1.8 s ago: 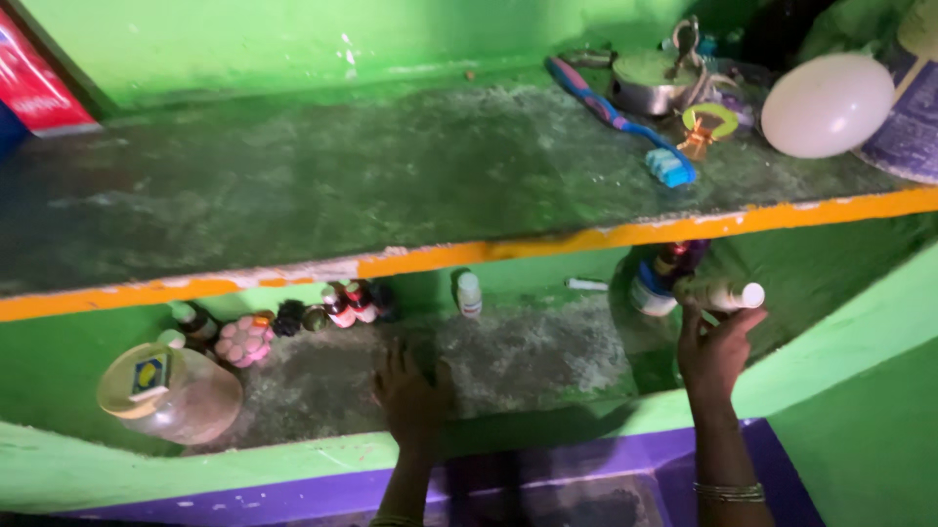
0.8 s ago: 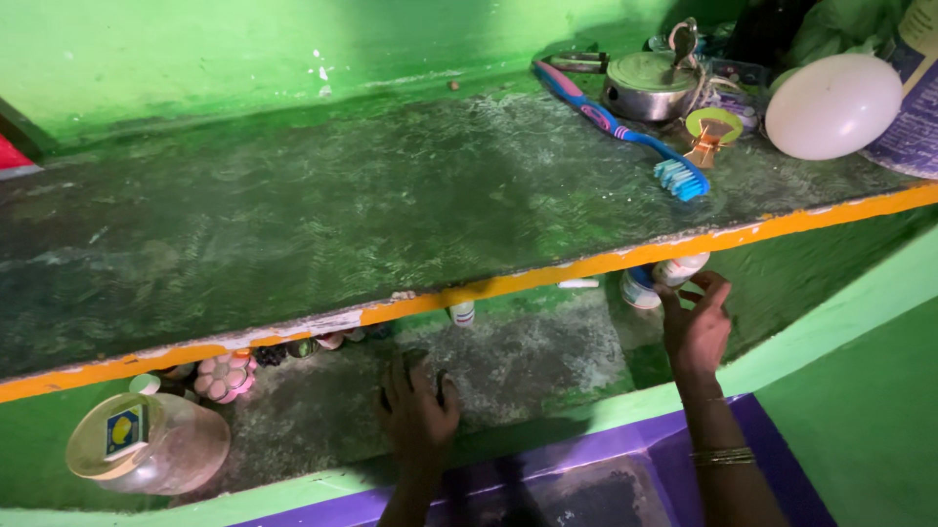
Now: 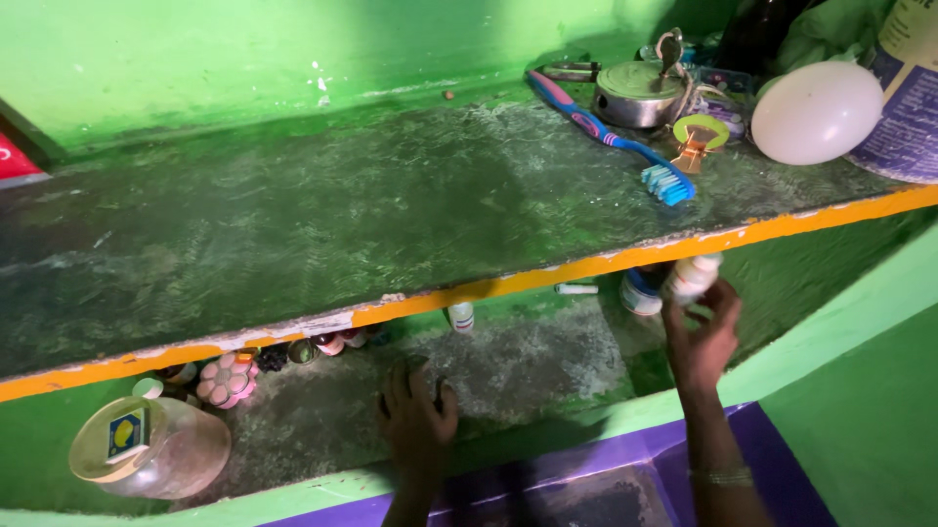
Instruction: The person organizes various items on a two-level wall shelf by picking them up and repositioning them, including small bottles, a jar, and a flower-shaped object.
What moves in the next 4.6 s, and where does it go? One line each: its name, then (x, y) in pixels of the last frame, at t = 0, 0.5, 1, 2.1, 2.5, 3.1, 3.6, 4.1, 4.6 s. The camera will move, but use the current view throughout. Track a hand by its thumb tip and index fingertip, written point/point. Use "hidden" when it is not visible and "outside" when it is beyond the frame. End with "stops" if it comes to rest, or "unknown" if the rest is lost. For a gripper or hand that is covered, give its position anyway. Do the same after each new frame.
beige bottle with white cap: (692, 278) (688, 314) stops
small white bottle: (460, 316) (460, 316) (473, 314) (652, 366) (700, 354) stops
small dark bottle with blue label: (377, 334) (377, 334) (377, 334) (377, 334) (377, 334) (377, 334) (371, 328) (413, 324) (612, 280)
left hand: (443, 387)/(417, 366) (447, 389)/(417, 368) (493, 332)/(453, 308) (634, 400)/(623, 368) (631, 403)/(626, 369) (544, 418)/(539, 388) (386, 323)/(340, 301) (427, 323)/(411, 306) (611, 271)/(597, 248)
right hand: (666, 294)/(712, 280) (668, 333)/(703, 321) (690, 340)/(713, 330) (645, 389)/(670, 359) (680, 373)/(717, 365) (619, 398)/(618, 376) (610, 404)/(602, 379) stops

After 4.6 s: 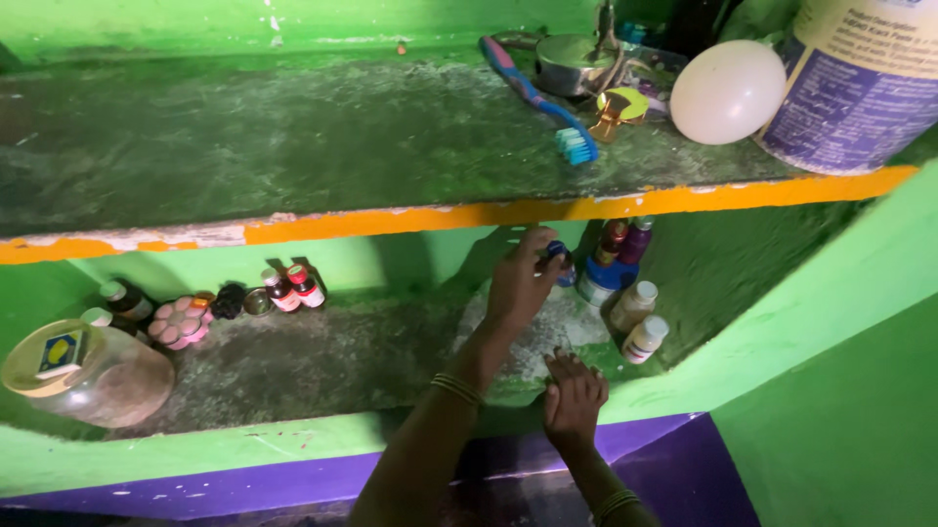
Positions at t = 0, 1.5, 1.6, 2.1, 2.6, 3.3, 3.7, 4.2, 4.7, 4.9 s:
small dark bottle with blue label: (558, 263) (577, 259) stops
small bottle with red cap: (305, 285) (305, 285) (297, 287) (369, 300) (572, 292) (571, 282) stops
small brown bottle with white cap and pink label: (281, 290) (281, 290) (281, 290) (281, 290) (281, 290) (281, 290) (281, 290) (289, 298) (341, 305) (444, 311)
left hand: (561, 256)/(549, 232) (339, 281)/(307, 253) (323, 285)/(302, 259) (377, 290)/(373, 282) (580, 299)/(578, 274) (556, 302)/(547, 261) (353, 311)/(320, 291) (330, 322)/(306, 294) (367, 325)/(362, 305) (461, 327)/(450, 298)

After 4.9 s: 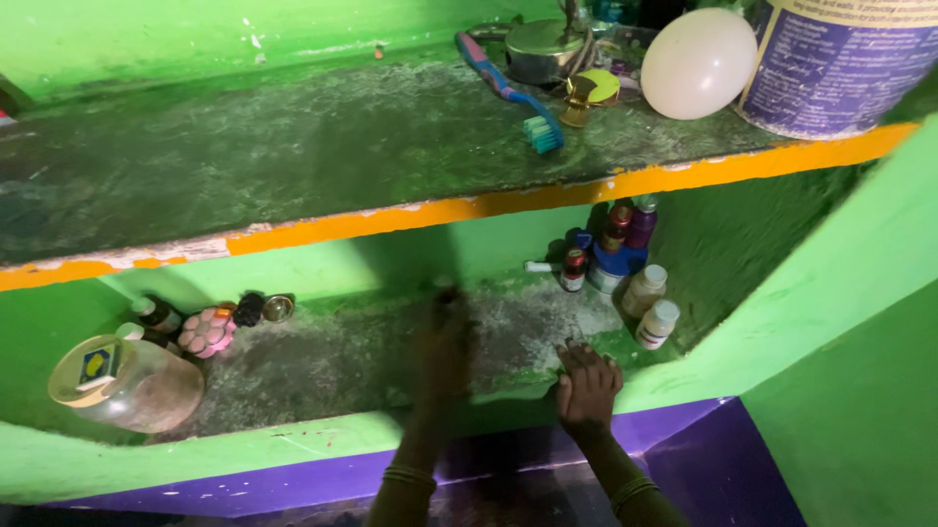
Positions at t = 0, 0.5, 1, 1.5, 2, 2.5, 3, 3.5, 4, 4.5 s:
small brown bottle with white cap and pink label: (446, 302) (551, 278) (560, 277) (589, 289) (595, 283) (594, 282) (585, 282) stops
left hand: (466, 317)/(454, 289) (576, 317)/(564, 278) (585, 317)/(575, 277) (590, 324)/(603, 303) (584, 324)/(603, 305) (582, 319)/(599, 306) (477, 352)/(481, 333) (281, 319)/(246, 304) (288, 321)/(284, 331) (273, 316)/(253, 316)
right hand: (566, 375)/(565, 350) (567, 375)/(570, 351) (571, 373)/(575, 354) (567, 374)/(575, 354) (570, 373)/(574, 358) (567, 374)/(572, 355) (563, 374)/(561, 348) (554, 365)/(553, 342) stops

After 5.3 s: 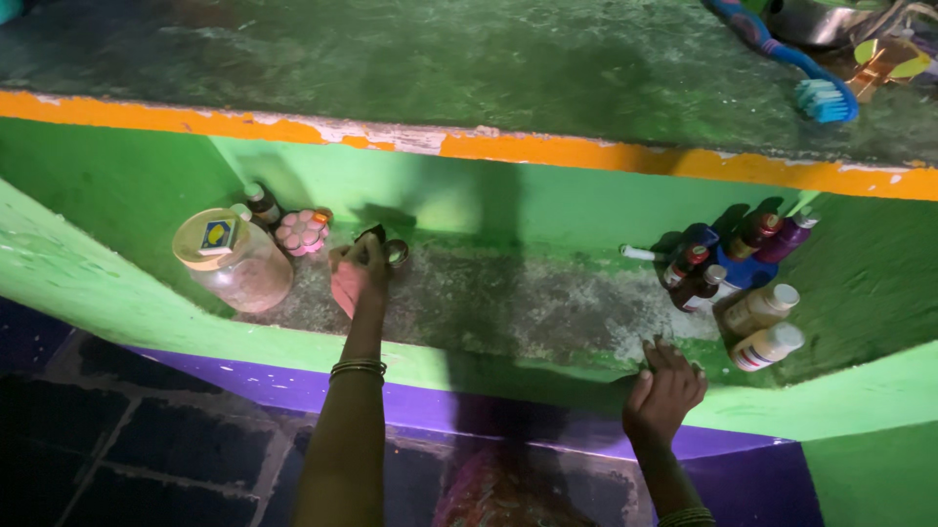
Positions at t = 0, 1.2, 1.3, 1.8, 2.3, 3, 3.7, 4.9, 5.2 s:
small black object: (371, 237) (438, 250) (471, 256) (585, 274) (604, 263) (623, 264) (613, 265) stops
small round shiny pot: (396, 253) (449, 269) (480, 276) (595, 296) (636, 271) (651, 274) (644, 273) stops
pink flower-shaped box: (302, 233) (302, 233) (302, 233) (302, 233) (302, 233) (302, 233) (302, 233) (541, 311) (567, 302)
left hand: (374, 240)/(367, 236) (450, 264)/(435, 240) (475, 275)/(466, 246) (587, 286)/(595, 260) (622, 278)/(620, 266) (638, 285)/(637, 266) (363, 271)/(317, 248) (556, 337)/(524, 291) (589, 331)/(557, 273)

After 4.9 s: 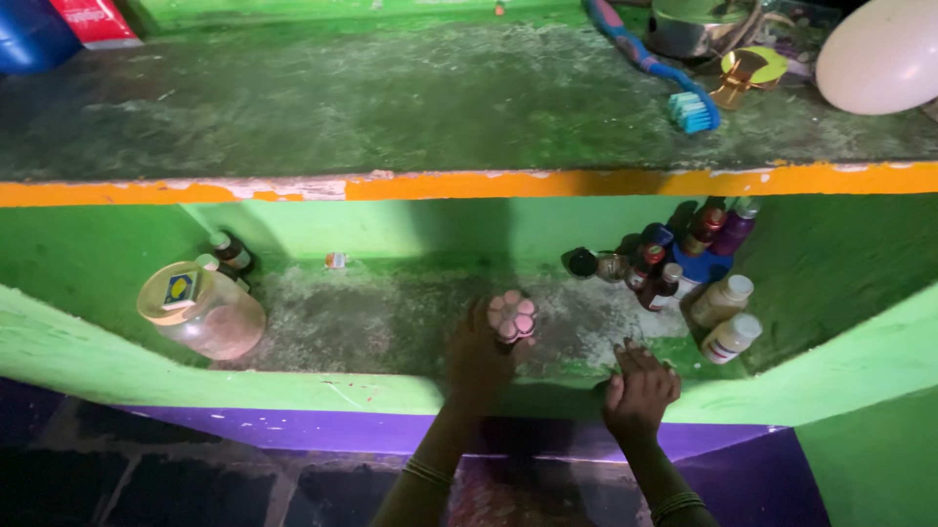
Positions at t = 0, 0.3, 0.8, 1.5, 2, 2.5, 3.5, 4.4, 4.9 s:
pink flower-shaped box: (511, 316) (538, 304) (547, 273) (539, 273) stops
tiny orange and white item: (336, 261) (336, 261) (336, 261) (336, 261) (361, 258) (545, 273) (523, 264) stops
plastic jar with yellow lid: (204, 310) (204, 310) (204, 310) (204, 310) (204, 310) (204, 310) (204, 310) (269, 309) (440, 340)
blue and yellow matchbox: (180, 288) (180, 288) (180, 288) (180, 288) (180, 288) (180, 288) (180, 288) (258, 289) (412, 324)
left hand: (526, 341)/(488, 300) (558, 331)/(520, 278) (555, 296)/(524, 251) (406, 279)/(359, 264) (380, 269)/(360, 252) (521, 275)/(521, 260) (327, 360)/(300, 345) (284, 305)/(205, 268) (463, 362)/(409, 306)
right hand: (618, 372)/(621, 349) (618, 374)/(622, 348) (622, 376)/(626, 350) (615, 377)/(618, 352) (620, 378)/(624, 352) (617, 379)/(622, 354) (610, 376)/(611, 350) (560, 389)/(572, 372) (433, 361)/(453, 311)

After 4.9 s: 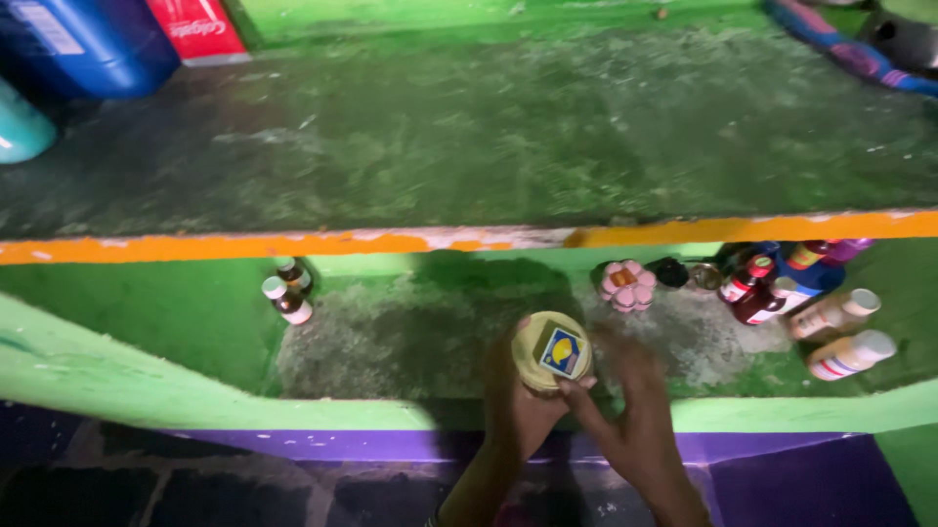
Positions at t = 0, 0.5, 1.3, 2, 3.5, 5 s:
plastic jar with yellow lid: (550, 359) (545, 359) (546, 349) (549, 365) (250, 41) (292, 36)
blue and yellow matchbox: (560, 351) (765, 343) (899, 295) (889, 289) hidden hidden
pair of brown medicine bottles with white caps: (290, 290) (290, 290) (290, 290) (290, 290) (290, 290) (310, 337)
left hand: (589, 384)/(527, 326) (586, 382)/(522, 323) (588, 371)/(531, 317) (581, 403)/(519, 330) (410, 516)/(399, 491) (374, 524)/(363, 498)
right hand: (570, 387)/(597, 334) (753, 370)/(790, 347) (866, 337)/(901, 336) (541, 428)/(576, 342) (166, 87)/outside (290, 332)/(282, 307)

